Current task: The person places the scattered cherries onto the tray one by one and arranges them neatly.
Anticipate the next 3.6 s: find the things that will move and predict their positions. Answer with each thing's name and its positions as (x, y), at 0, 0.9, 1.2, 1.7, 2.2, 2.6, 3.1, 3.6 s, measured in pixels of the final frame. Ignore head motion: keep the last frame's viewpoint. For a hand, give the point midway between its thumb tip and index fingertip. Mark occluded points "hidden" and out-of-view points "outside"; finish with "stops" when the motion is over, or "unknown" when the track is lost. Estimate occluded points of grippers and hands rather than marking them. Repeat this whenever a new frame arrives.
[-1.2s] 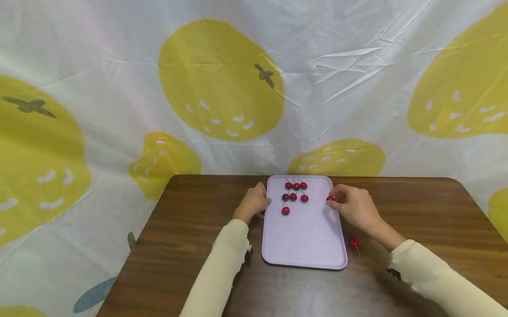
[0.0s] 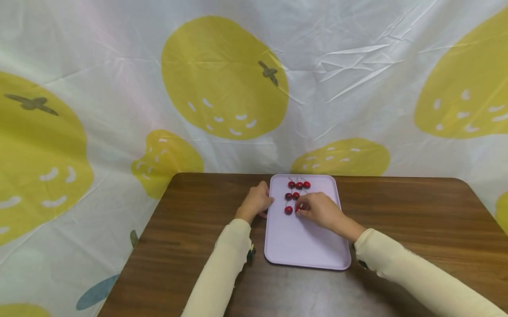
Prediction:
red cherry: (359, 244) (359, 244) (359, 244) (352, 233) (345, 221) (323, 207) (312, 205) (309, 210)
right hand: (298, 208) (329, 213) (350, 228) (352, 239) (339, 220) (320, 206) (310, 204) (307, 209)

